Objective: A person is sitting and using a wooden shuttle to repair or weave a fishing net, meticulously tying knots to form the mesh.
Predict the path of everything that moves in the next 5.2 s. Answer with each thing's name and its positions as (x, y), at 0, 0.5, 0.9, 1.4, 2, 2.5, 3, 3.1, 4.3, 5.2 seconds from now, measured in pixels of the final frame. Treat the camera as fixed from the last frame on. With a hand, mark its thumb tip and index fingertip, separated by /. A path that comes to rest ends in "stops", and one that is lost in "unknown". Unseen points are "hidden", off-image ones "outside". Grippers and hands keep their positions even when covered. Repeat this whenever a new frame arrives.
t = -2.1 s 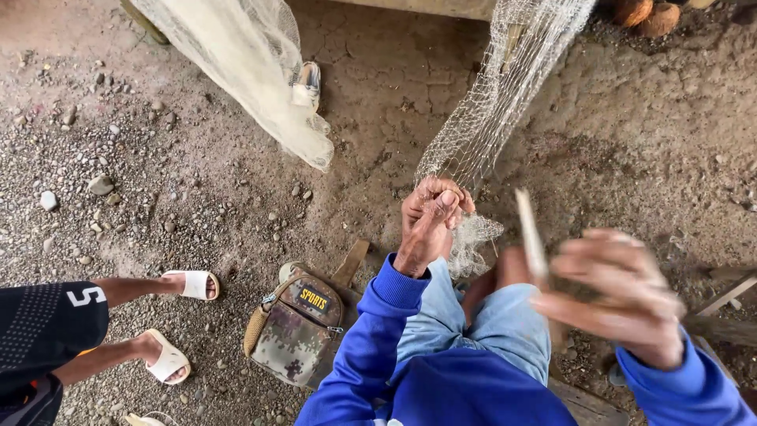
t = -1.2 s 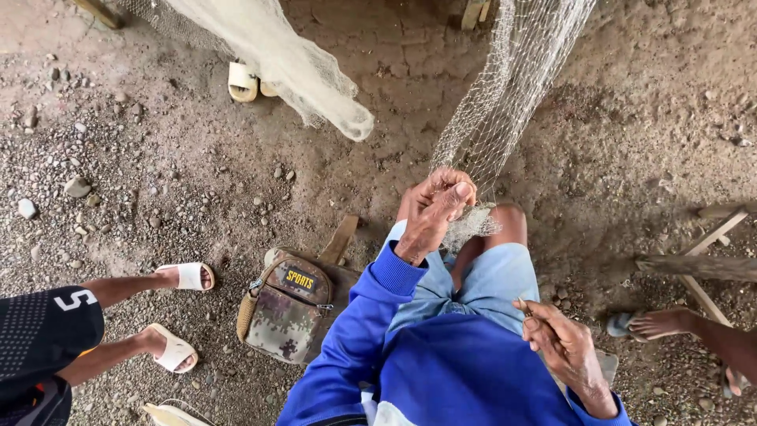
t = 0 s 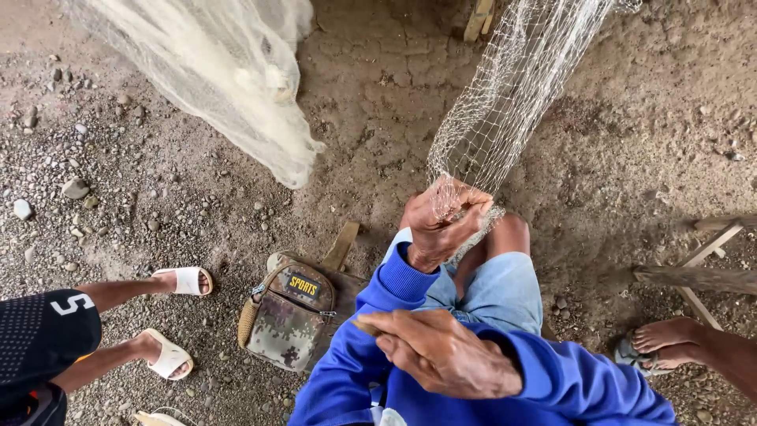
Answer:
wooden netting shuttle: (373, 328) (461, 243) (524, 183) (524, 185) (512, 203) (517, 291) (533, 287) (527, 288) (570, 284) (593, 197)
white open-mesh fishing net: (503, 101) (510, 92) (528, 91) (533, 94) (549, 94) (559, 104) (570, 134) (568, 143) (554, 129) (541, 107)
left hand: (445, 186)/(463, 194) (486, 190)/(479, 187) (492, 189)/(488, 190) (492, 189)/(487, 188) (503, 189)/(503, 190) (503, 194)/(500, 196) (530, 213)/(526, 219) (529, 216)/(526, 221) (519, 221)/(519, 211) (499, 207)/(504, 210)
right hand: (381, 346)/(361, 316) (597, 132)/(599, 124) (532, 184)/(527, 179) (531, 188)/(528, 183) (502, 241)/(501, 235) (528, 284)/(514, 278) (534, 288)/(523, 281) (528, 289)/(522, 290) (573, 308)/(565, 295) (621, 190)/(607, 178)

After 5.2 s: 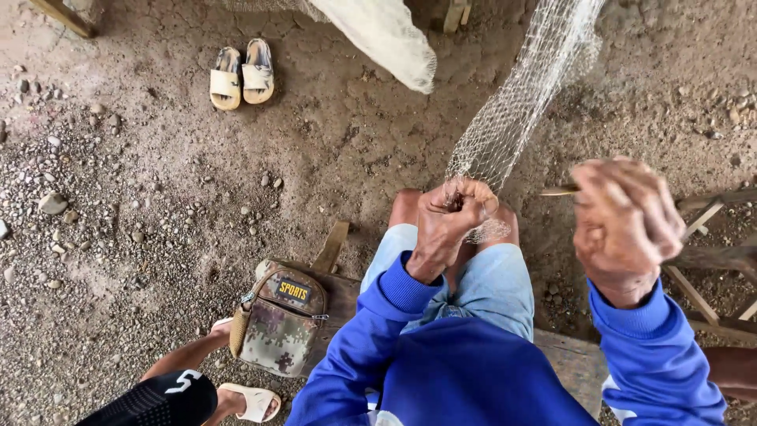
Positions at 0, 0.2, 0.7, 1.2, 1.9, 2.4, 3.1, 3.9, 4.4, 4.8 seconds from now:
wooden netting shuttle: (574, 191) (573, 190) (552, 180) (506, 331) (671, 272) (533, 258) (506, 207) (499, 255) (494, 291) (499, 209)
white open-mesh fishing net: (518, 101) (525, 100) (520, 100) (510, 98) (477, 98) (498, 99) (509, 100) (484, 93) (489, 98) (486, 100)
left hand: (482, 203)/(487, 206) (488, 211)/(487, 209) (489, 209)/(488, 204) (487, 192)/(484, 191) (463, 179)/(469, 176) (478, 189)/(489, 185) (501, 208)/(497, 194) (456, 195)/(475, 187) (472, 198)/(482, 191) (463, 193)/(477, 191)
right hand: (601, 183)/(587, 171) (548, 193)/(548, 190) (534, 182)/(533, 178) (522, 331)/(519, 328) (726, 272)/(716, 260) (561, 256)/(531, 240) (510, 210)/(516, 198) unknown

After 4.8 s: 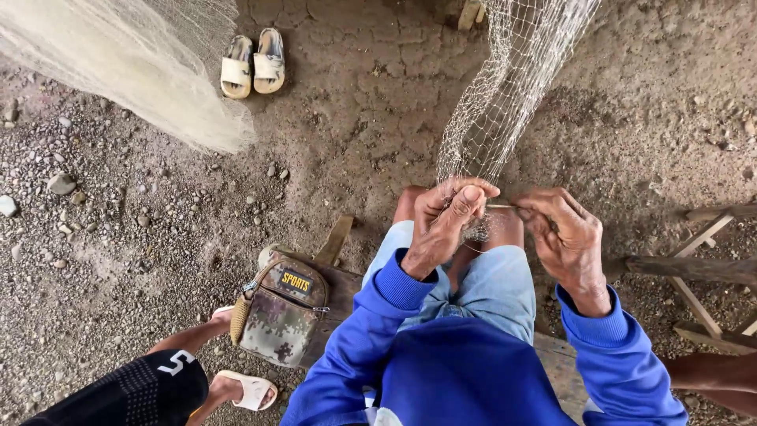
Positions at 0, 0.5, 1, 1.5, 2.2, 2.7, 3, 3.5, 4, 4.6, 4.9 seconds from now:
wooden netting shuttle: (511, 207) (557, 214) (620, 229) (663, 101) (652, 93) (575, 325) (420, 313) (509, 193) (508, 200) (516, 199) (481, 246)
white open-mesh fishing net: (505, 95) (505, 95) (497, 95) (502, 98) (505, 100) (484, 86) (507, 91) (504, 94) (502, 94) (512, 97) (508, 93)
left hand: (476, 189)/(490, 187) (485, 194)/(496, 188) (479, 198)/(487, 188) (485, 203)/(484, 200) (485, 201)/(485, 202) (478, 194)/(473, 188) (498, 210)/(487, 210) (476, 186)/(483, 201) (474, 180)/(480, 194) (482, 189)/(487, 201) (478, 184)/(481, 194)
right hand: (525, 208)/(519, 202) (624, 263)/(595, 235) (600, 247)/(573, 239) (623, 95)/(617, 94) (623, 86)/(612, 84) (544, 331)/(520, 320) (414, 316)/(411, 274) (517, 202)/(516, 196) (512, 201)/(511, 197) (502, 207)/(514, 182) (479, 280)/(478, 273)

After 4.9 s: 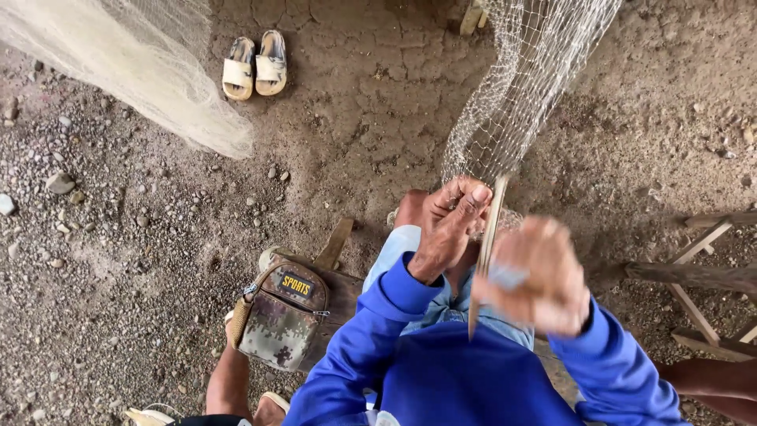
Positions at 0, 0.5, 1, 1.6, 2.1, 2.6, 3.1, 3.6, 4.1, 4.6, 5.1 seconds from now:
wooden netting shuttle: (486, 254) hidden hidden (504, 178) (495, 227) (508, 230) (530, 244) (531, 249) (545, 253) (529, 258) (631, 279)
white open-mesh fishing net: (515, 101) (504, 96) (509, 96) (478, 91) (491, 109) (483, 124) (515, 124) (552, 116) (536, 112) (522, 106) (468, 82)
left hand: (483, 191)/(485, 201) (497, 193)/(494, 182) (509, 192)/(509, 185) (443, 185)/(446, 185) (423, 158)/(422, 167) (397, 214)/(393, 228) (400, 182)/(447, 192) (525, 223)/(571, 207) (523, 155)/(529, 159) (505, 162)/(509, 166) (466, 156)/(475, 153)

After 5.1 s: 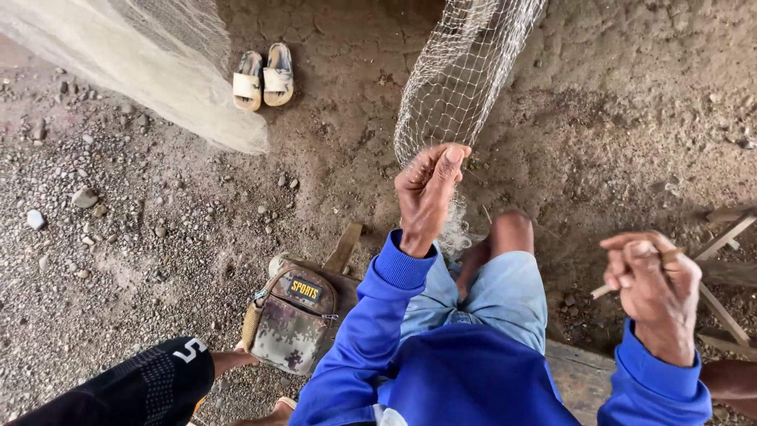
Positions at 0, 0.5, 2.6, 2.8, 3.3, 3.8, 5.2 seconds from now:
wooden netting shuttle: (633, 275) (606, 256) (687, 206) (711, 270) (548, 331) (555, 297) (581, 135)
white open-mesh fishing net: (455, 85) (428, 75) (446, 80) (485, 85) (498, 107) (507, 111) (478, 98)
left hand: (457, 157)/(466, 154) (426, 160)/(431, 150) (437, 162)/(450, 162) (466, 177)/(477, 174) (482, 191)/(490, 190) (493, 206)/(501, 198) (478, 187)/(476, 185)
right hand: (633, 249)/(607, 247) (614, 240)/(601, 234) (693, 207)/(744, 234) (753, 279)/(747, 289) (556, 311)/(539, 298) (564, 314)/(554, 294) (561, 165)/(573, 129)

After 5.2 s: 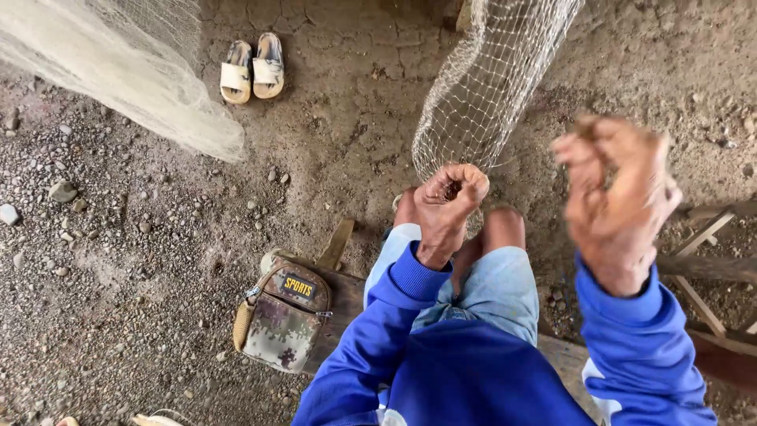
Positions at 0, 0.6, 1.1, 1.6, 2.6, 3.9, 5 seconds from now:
wooden netting shuttle: (588, 133) (523, 181) (513, 169) (498, 280) (504, 264) (572, 267) (563, 118)
white open-mesh fishing net: (483, 92) (502, 86) (514, 86) (518, 93) (518, 119) (522, 115) (500, 95)
left hand: (481, 185)/(478, 182) (498, 188)/(494, 185) (500, 188)/(501, 186) (502, 195)/(503, 197) (502, 215)/(496, 193) (513, 214)/(510, 200) (498, 195)/(491, 197)
right hand: (568, 163)/(579, 127) (526, 182)/(521, 179) (519, 220)/(504, 212) (529, 262)/(514, 267) (505, 263)/(493, 257) (570, 275)/(555, 258) (576, 130)/(580, 112)

